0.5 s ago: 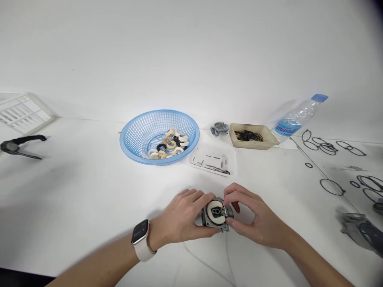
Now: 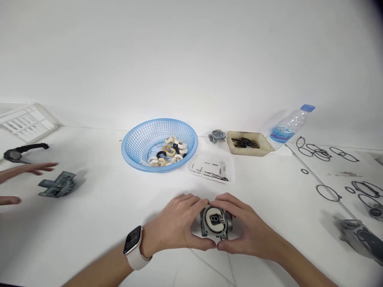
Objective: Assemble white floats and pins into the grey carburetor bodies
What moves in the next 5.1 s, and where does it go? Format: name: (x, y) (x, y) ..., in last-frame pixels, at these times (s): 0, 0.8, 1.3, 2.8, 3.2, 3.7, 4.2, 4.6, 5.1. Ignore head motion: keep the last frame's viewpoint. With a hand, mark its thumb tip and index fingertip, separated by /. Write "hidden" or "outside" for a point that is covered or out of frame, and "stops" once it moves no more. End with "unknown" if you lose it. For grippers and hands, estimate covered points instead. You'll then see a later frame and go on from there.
grey carburetor body with white float: (215, 222) (233, 209) (323, 187) stops
grey carburetor body: (58, 185) (67, 186) (70, 186) (210, 219) (211, 220) (209, 220) (211, 220) (208, 220) (204, 222)
right hand: (219, 244)/(209, 206) (246, 225)/(231, 205) (322, 179)/(325, 181) (212, 204)/(218, 221) (214, 203)/(217, 216) (220, 221)/(233, 239) (222, 211)/(229, 225) (222, 198)/(225, 209) (176, 145)/(178, 146)

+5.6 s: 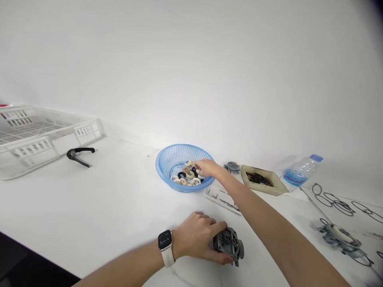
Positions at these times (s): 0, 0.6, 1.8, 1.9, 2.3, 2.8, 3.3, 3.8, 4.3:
grey carburetor body: (228, 244) (236, 246) (236, 244) (234, 243) stops
white ring-shaped float: hidden (242, 220) (235, 241) (234, 240) (231, 241) stops
small metal pin: hidden hidden hidden hidden hidden hidden hidden (229, 194) (237, 228)
left hand: (235, 270)/(227, 230) (231, 230)/(231, 215) (232, 249)/(235, 227) (229, 249)/(232, 229) (231, 249)/(233, 234) (235, 254)/(233, 235) (237, 258)/(229, 238) (235, 255)/(228, 237) (233, 253)/(230, 235)
right hand: (196, 171)/(197, 167) (240, 233)/(230, 222) (236, 255)/(234, 238) (235, 256)/(233, 239) (248, 231)/(243, 216) (246, 207)/(241, 204) (227, 205)/(228, 201) (230, 201)/(230, 198) (240, 230)/(238, 227)

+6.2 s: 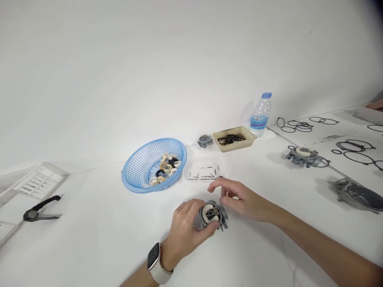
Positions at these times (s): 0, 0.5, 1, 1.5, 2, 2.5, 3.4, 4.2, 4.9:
left hand: (215, 218)/(208, 210) (216, 219)/(209, 207) (216, 219)/(209, 206) (215, 218)/(209, 205) (216, 219)/(210, 206) (218, 226)/(209, 204) (217, 226)/(214, 202) stops
right hand: (223, 200)/(209, 194) (222, 200)/(209, 194) (221, 200)/(210, 194) (220, 199)/(210, 194) (219, 198)/(209, 190) (228, 220)/(208, 203) (228, 218)/(209, 207) (227, 218)/(208, 209) (228, 218)/(210, 212)

